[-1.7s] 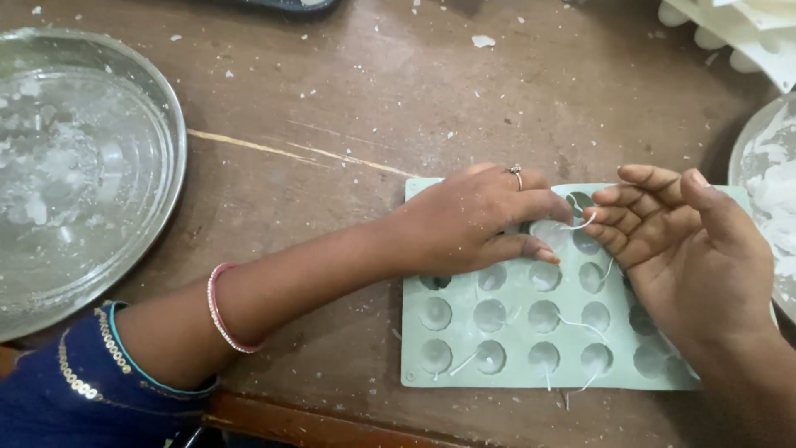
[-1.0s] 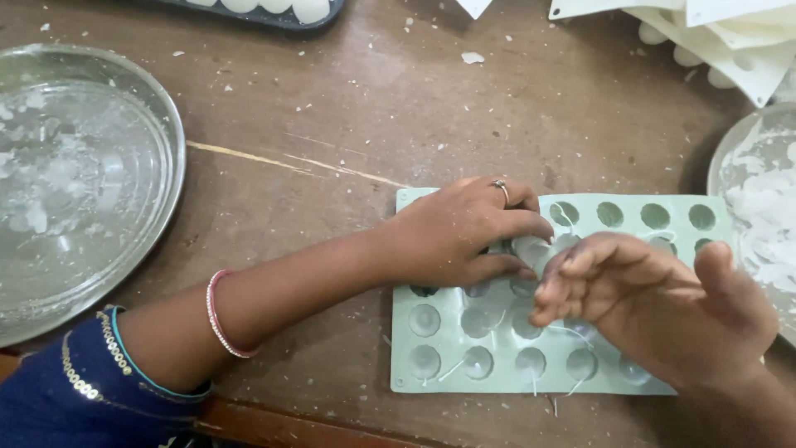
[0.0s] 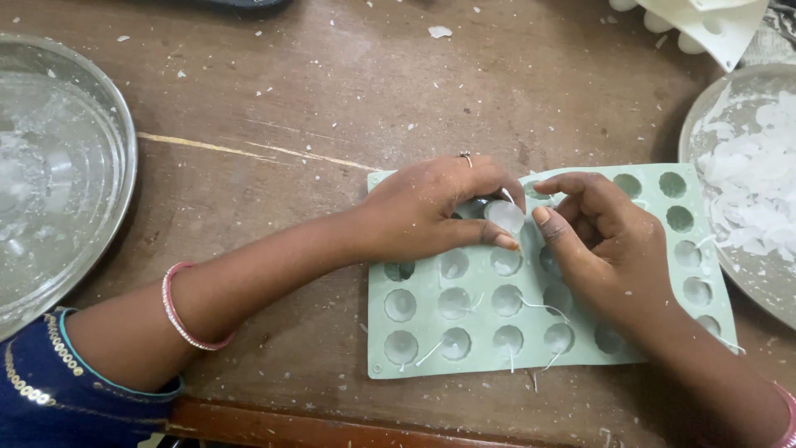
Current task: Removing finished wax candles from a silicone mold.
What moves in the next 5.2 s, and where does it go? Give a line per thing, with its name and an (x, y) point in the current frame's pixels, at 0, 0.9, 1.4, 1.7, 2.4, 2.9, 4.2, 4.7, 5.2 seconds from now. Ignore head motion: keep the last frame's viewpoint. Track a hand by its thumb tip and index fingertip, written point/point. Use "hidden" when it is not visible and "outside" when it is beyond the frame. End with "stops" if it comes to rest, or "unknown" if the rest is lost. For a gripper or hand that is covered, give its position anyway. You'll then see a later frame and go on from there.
green silicone mold: (542, 269) (541, 268) (540, 267) (541, 270) (539, 267) (539, 267) (540, 266) (540, 264) (559, 270)
small white wax candle: (504, 218) (507, 211) (501, 221) (505, 229) (536, 231) (591, 227) (564, 254) (564, 252) hidden
left hand: (511, 253)/(519, 209) (508, 229)/(508, 194) (492, 192)/(507, 165) (498, 204)/(500, 181) (496, 210)/(480, 193) (492, 209)/(477, 195) (494, 211)/(482, 193) (492, 210)/(482, 191) (451, 216)/(444, 173)
right hand: (543, 219)/(544, 190) (522, 248)/(538, 228) (488, 242)/(512, 204) (498, 245)/(514, 215) (535, 241)/(530, 220) (595, 216)/(560, 211) (533, 259)/(531, 248) (526, 255)/(524, 244) (740, 196)/(736, 220)

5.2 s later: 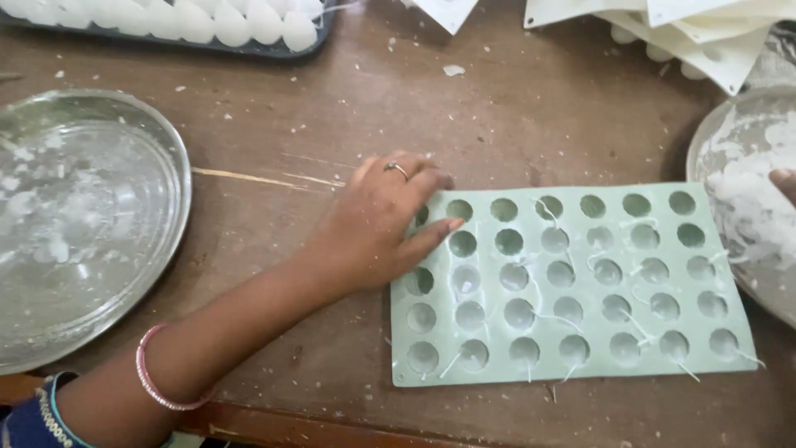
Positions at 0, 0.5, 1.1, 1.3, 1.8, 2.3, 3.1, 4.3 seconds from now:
green silicone mold: (565, 281) (554, 270) (548, 271) (535, 291) (481, 258) (476, 264) (481, 268) (476, 288)
left hand: (455, 229)/(446, 187) (439, 219)/(436, 187) (432, 218)/(429, 186) (419, 220)/(417, 204) (346, 164)/(339, 158) (442, 251)/(427, 175) (431, 239)/(413, 149) (440, 294)/(463, 232)
right hand: (744, 196)/(740, 219) (740, 162)/(752, 182) (575, 230)/(578, 207) (550, 271)/(540, 223) (585, 218)/(591, 178) (551, 251)/(560, 195) (472, 296)/(464, 258) (499, 282)/(504, 196)

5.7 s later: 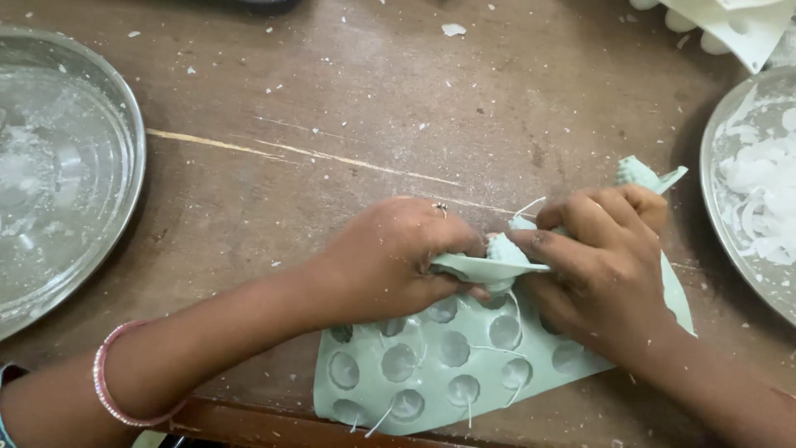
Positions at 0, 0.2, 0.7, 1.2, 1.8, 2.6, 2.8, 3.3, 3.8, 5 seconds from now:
green silicone mold: (502, 311) (500, 302) (489, 288) (489, 288) (485, 280) (482, 281) (483, 281) (490, 286) (482, 283) (480, 282)
small white wax candle: hidden hidden (495, 260) (512, 270) (587, 257) (534, 247) (520, 245) (486, 238) (519, 243) (518, 245)
left hand: (468, 296)/(476, 265) (471, 283)/(478, 257) (473, 259)/(476, 248) (471, 257)/(476, 246) (452, 238)/(435, 205) (451, 226)/(434, 199) (446, 223)/(412, 194) (480, 284)/(493, 182) (481, 275)/(490, 224) (454, 228)/(449, 178)
right hand: (520, 270)/(511, 236) (517, 254)/(512, 220) (491, 288)/(507, 230) (516, 285)/(529, 246) (601, 281)/(600, 223) (662, 205)/(633, 225) (755, 125)/(747, 166) (672, 218)/(600, 168) (552, 274)/(539, 219) (521, 276)/(519, 227)

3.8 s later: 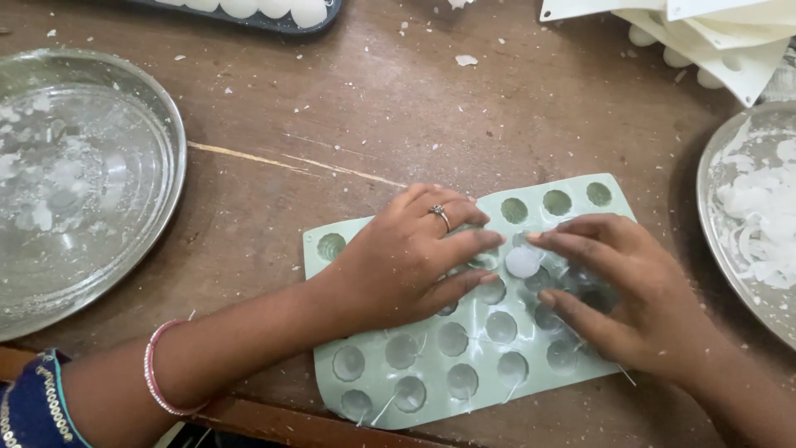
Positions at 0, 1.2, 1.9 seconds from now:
small white wax candle: (522, 261) (522, 263) (373, 4)
left hand: (487, 290)/(495, 243) (462, 245)/(458, 199) (383, 13)/outside
right hand: (554, 292)/(541, 239) (524, 293)/(523, 246) (517, 306)/(517, 269)

